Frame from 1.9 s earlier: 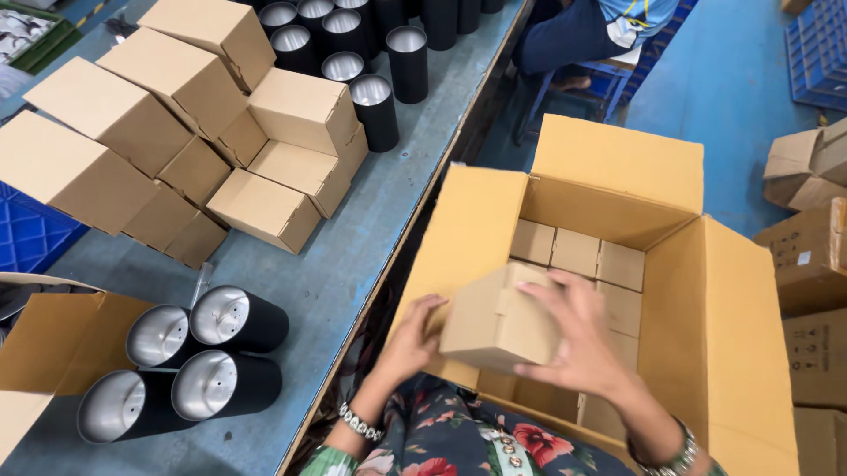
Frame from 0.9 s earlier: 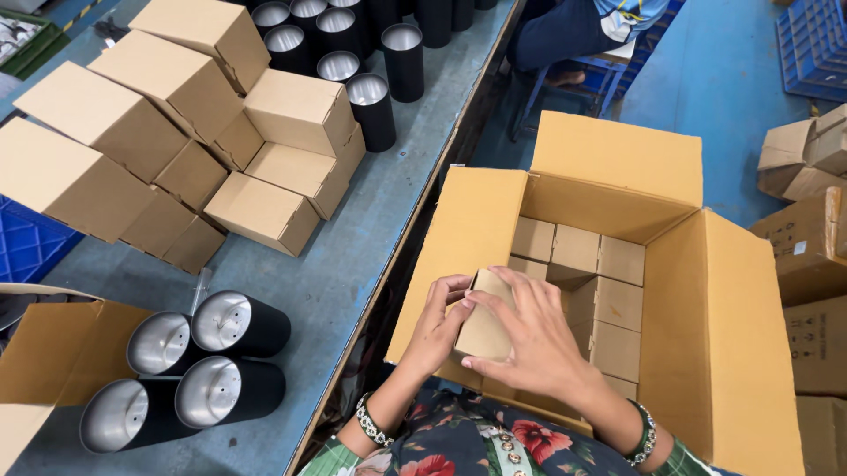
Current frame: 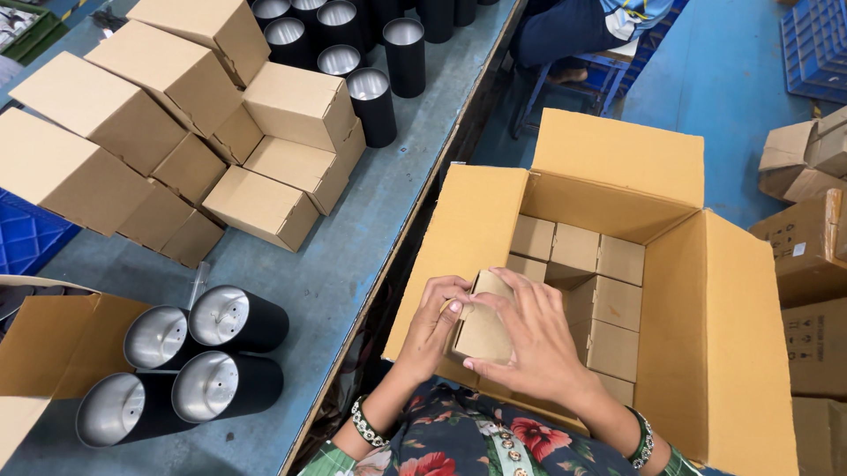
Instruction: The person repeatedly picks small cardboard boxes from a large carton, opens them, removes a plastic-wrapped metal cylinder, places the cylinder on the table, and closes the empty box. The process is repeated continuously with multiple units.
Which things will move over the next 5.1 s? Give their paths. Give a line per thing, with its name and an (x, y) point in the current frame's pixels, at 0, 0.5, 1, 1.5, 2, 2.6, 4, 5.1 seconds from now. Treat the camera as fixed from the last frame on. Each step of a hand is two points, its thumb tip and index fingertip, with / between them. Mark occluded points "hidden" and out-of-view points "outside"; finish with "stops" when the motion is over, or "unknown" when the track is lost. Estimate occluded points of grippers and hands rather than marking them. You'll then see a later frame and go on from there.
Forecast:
small brown cardboard box: (487, 320) (486, 325) (487, 323) (485, 325) (481, 325) (479, 325) (475, 322) (495, 344)
left hand: (458, 304)/(468, 299) (467, 328)/(476, 298) (465, 321)/(466, 305) (463, 328)/(475, 307) (453, 320)/(469, 304) (446, 316)/(456, 299) (412, 303)/(430, 308) (432, 363)/(455, 376)
right hand: (469, 363)/(481, 293) (477, 371)/(490, 290) (481, 370)/(487, 299) (483, 371)/(492, 290) (476, 371)/(483, 294) (476, 371)/(473, 304) (552, 365)/(621, 293) (495, 373)/(528, 300)

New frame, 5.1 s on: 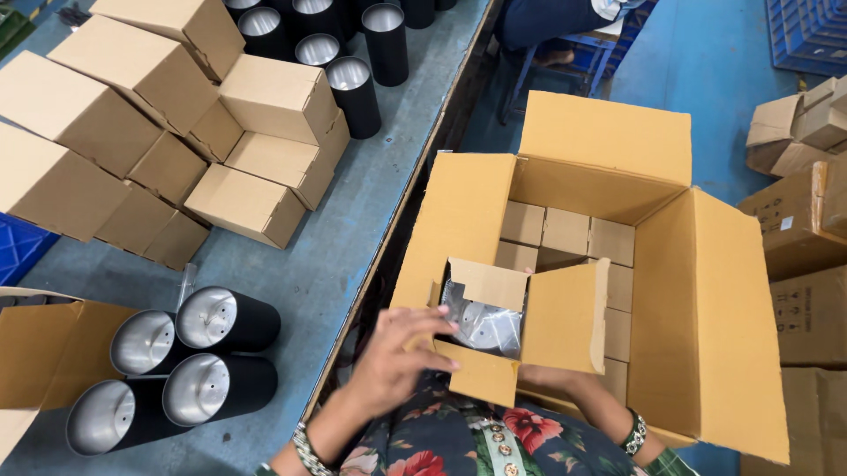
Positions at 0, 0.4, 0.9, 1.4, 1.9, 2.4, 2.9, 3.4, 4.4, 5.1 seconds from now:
small brown cardboard box: (492, 328) (489, 324) (487, 319) (477, 313) (478, 313) (480, 316) (485, 316) (485, 319) (496, 323) (505, 320)
black metal cylinder: (482, 327) (482, 327) (482, 327) (482, 327) (482, 327) (482, 327) (482, 327) (494, 319) (481, 281) (195, 223)
clear plastic bag: (482, 325) (482, 325) (482, 325) (476, 301) (480, 307) (487, 327) (491, 305) (484, 306) (477, 348) (499, 305)
left hand: (429, 351)/(453, 362) (485, 300)/(493, 277) (495, 254)/(506, 241) (496, 332)/(485, 325) (483, 354)/(493, 342) (475, 337)/(477, 339) (513, 361)/(516, 320) (492, 352)/(500, 276) (451, 324)/(429, 314) (193, 219)/(170, 218)
right hand: (494, 357)/(524, 283) (493, 368)/(493, 364) (493, 368)/(493, 364) (488, 368)/(501, 348) (495, 367)/(499, 336) (493, 368)/(506, 306) (500, 364)/(519, 293) (490, 372)/(512, 288) (484, 364)/(533, 287) (512, 365)/(574, 297)

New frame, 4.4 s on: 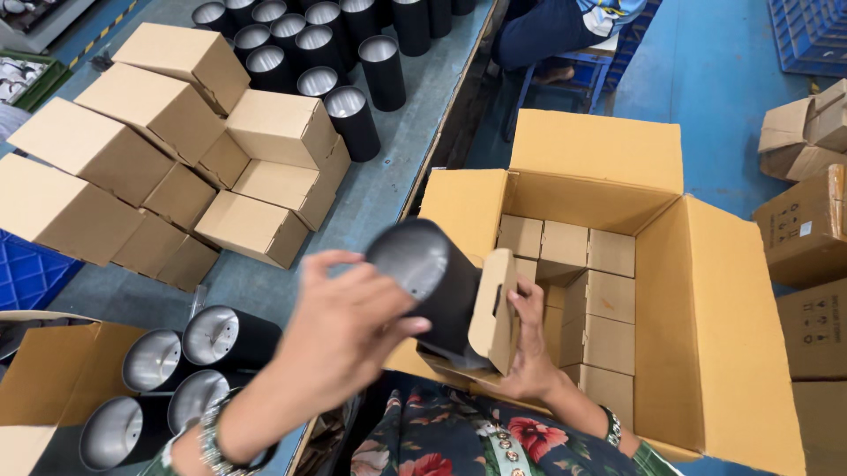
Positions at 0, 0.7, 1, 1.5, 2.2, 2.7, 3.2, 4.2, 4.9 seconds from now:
small brown cardboard box: (479, 331) (495, 328) (495, 328) (478, 332) (474, 330) (478, 334) (475, 333) (451, 347) (452, 345)
black metal cylinder: (430, 284) (192, 240) (190, 278) (210, 286) stops
clear plastic bag: (457, 354) (489, 312) (485, 314) (464, 323) (500, 342) (475, 329) (476, 349) hidden hidden
left hand: (422, 329)/(399, 320) (191, 237)/(170, 237) (203, 266)/(196, 270) (387, 386)/(400, 259) (488, 349)/(495, 345) (459, 394)/(467, 265) (465, 358)/(471, 327) (427, 337)/(424, 322) (444, 336)/(438, 322)
right hand: (471, 372)/(512, 294) (504, 374)/(560, 303) (501, 376)/(557, 305) (479, 386)/(531, 306) (478, 380)/(503, 295) (500, 391)/(524, 300) (516, 382)/(529, 291) (448, 389)/(438, 310) (445, 390)/(436, 288)

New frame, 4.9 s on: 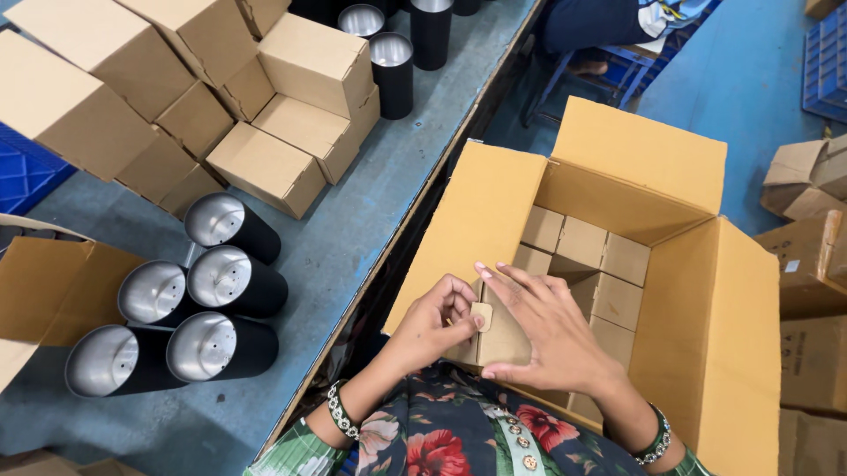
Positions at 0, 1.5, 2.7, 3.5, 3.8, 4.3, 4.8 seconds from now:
small brown cardboard box: (490, 331) (498, 330) (496, 327) (492, 331) (492, 332) (502, 318) (313, 119)
left hand: (478, 319)/(473, 304) (484, 329)/(480, 304) (470, 317)/(466, 307) (473, 315)/(467, 308) (482, 319)/(466, 302) (429, 281)/(432, 276) (375, 305)/(358, 275)
right hand: (481, 375)/(487, 271) (484, 378)/(494, 273) (480, 380)/(487, 279) (481, 377)/(488, 278) (481, 377)/(485, 281) (512, 365)/(497, 280) (329, 158)/(356, 104)

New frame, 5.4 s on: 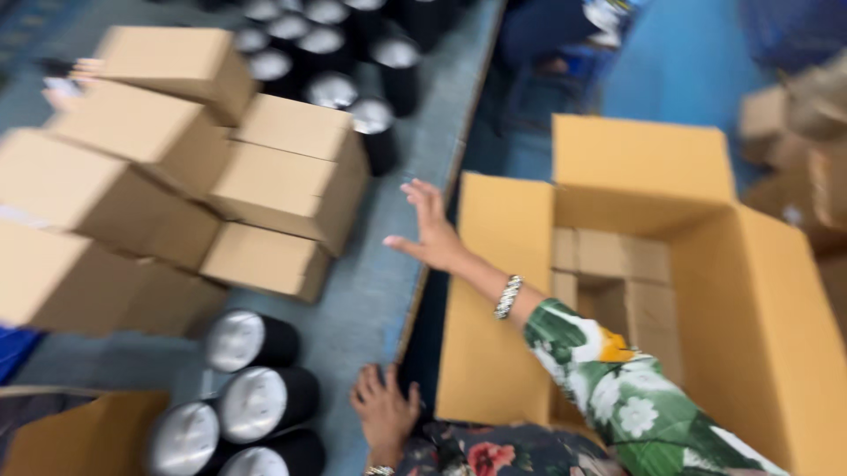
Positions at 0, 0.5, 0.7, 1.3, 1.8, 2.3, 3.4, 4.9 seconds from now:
small brown cardboard box: (564, 288) (564, 288) (554, 292) (578, 313) (623, 369) (579, 383) (578, 370) (637, 404)
left hand: (415, 378)/(387, 356) (406, 386)/(384, 364) (407, 384)/(384, 363) (411, 386)/(387, 363) (406, 361)/(385, 346) (537, 341)/(526, 319) (504, 344)/(508, 334) (566, 418)/(582, 430)
right hand: (385, 242)/(405, 181) (580, 314)/(600, 275) (543, 330)/(554, 263) (556, 343)/(566, 280) (611, 394)/(598, 314) (557, 404)/(543, 332) (568, 409)/(544, 347) (705, 411)/(732, 295)

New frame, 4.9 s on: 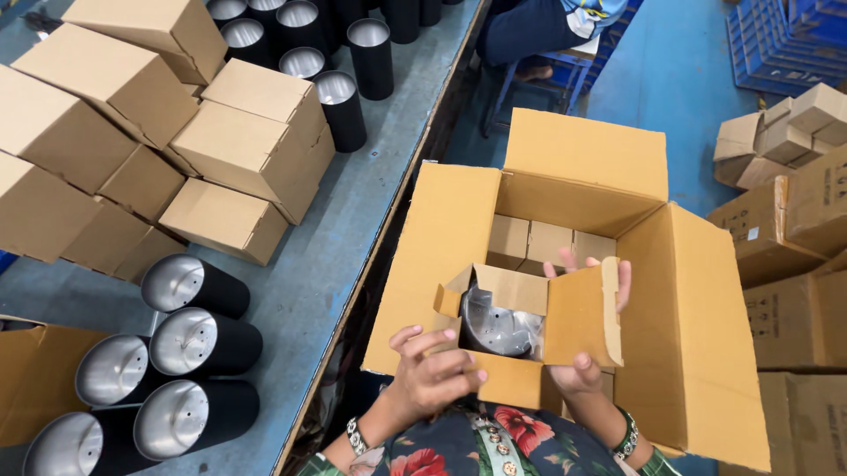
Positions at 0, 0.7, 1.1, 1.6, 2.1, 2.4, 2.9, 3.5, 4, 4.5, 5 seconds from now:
small brown cardboard box: (506, 328) (516, 317) (512, 310) (497, 313) (472, 318) (459, 326) (461, 355) (504, 356) (526, 332) (516, 318) (519, 319)
black metal cylinder: (499, 327) (507, 320) (506, 319) (496, 315) (468, 317) (434, 306) (426, 360) (436, 350) (412, 384) (254, 288) (246, 313)
clear plastic bag: (510, 327) (519, 312) (521, 308) (497, 298) (463, 325) (449, 334) (422, 351) (437, 335) (505, 355) (450, 363) (442, 359)
left hand: (475, 368)/(484, 376) (520, 256)/(513, 245) (489, 230)/(488, 225) (505, 328)/(495, 325) (490, 342)/(488, 328) (480, 331)/(481, 312) (436, 355)/(428, 345) (410, 384)/(376, 387) (382, 409)/(375, 381) (272, 285)/(261, 288) (386, 432)/(390, 296)
right hand: (578, 350)/(625, 258) (583, 341)/(581, 250) (568, 337)/(556, 247) (554, 341)/(521, 247) (508, 351)/(503, 243) (477, 358)/(480, 246) (462, 374)/(452, 267) (497, 408)/(528, 278) (508, 391)/(486, 296) (485, 364)/(469, 336) (475, 365)/(458, 326)

